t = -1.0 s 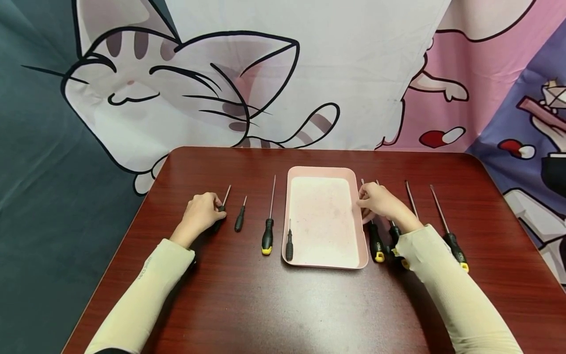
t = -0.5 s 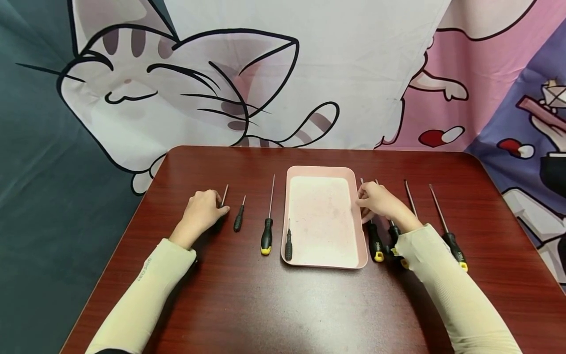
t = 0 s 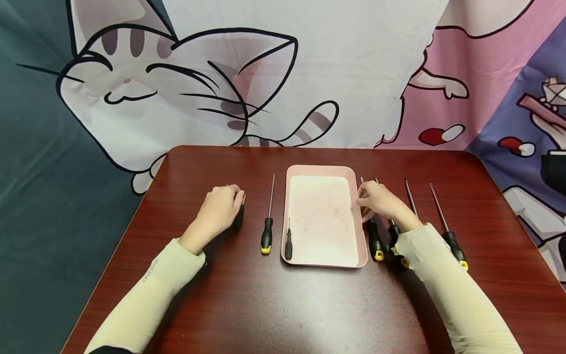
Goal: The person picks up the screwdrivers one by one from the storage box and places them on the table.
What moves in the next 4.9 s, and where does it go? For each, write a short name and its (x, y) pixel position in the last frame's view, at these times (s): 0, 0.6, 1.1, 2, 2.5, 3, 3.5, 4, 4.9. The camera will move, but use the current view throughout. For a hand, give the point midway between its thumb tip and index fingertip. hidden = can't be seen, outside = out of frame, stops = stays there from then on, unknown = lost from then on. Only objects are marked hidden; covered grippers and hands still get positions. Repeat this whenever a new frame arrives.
small black screwdriver: (288, 244) (288, 244) (288, 244) hidden hidden hidden (305, 232) (302, 234) (283, 218)
left hand: (242, 195) (284, 209) (302, 224) (302, 240) (300, 238) (299, 240) (299, 242) (298, 241) (285, 220)

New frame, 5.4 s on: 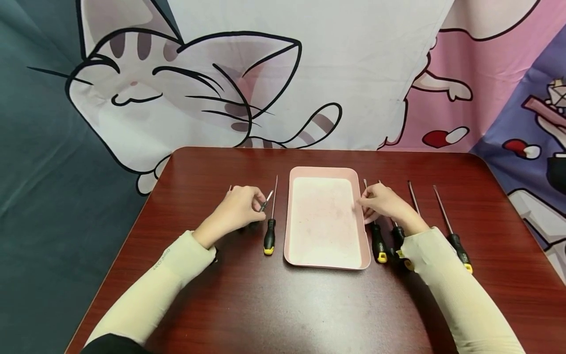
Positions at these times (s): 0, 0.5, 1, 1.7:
small black screwdriver: (263, 206) (226, 198) (210, 201) (205, 205)
left hand: (262, 210) (227, 198) (209, 200) (204, 205)
right hand: (360, 205) (363, 205) (368, 208) (375, 217)

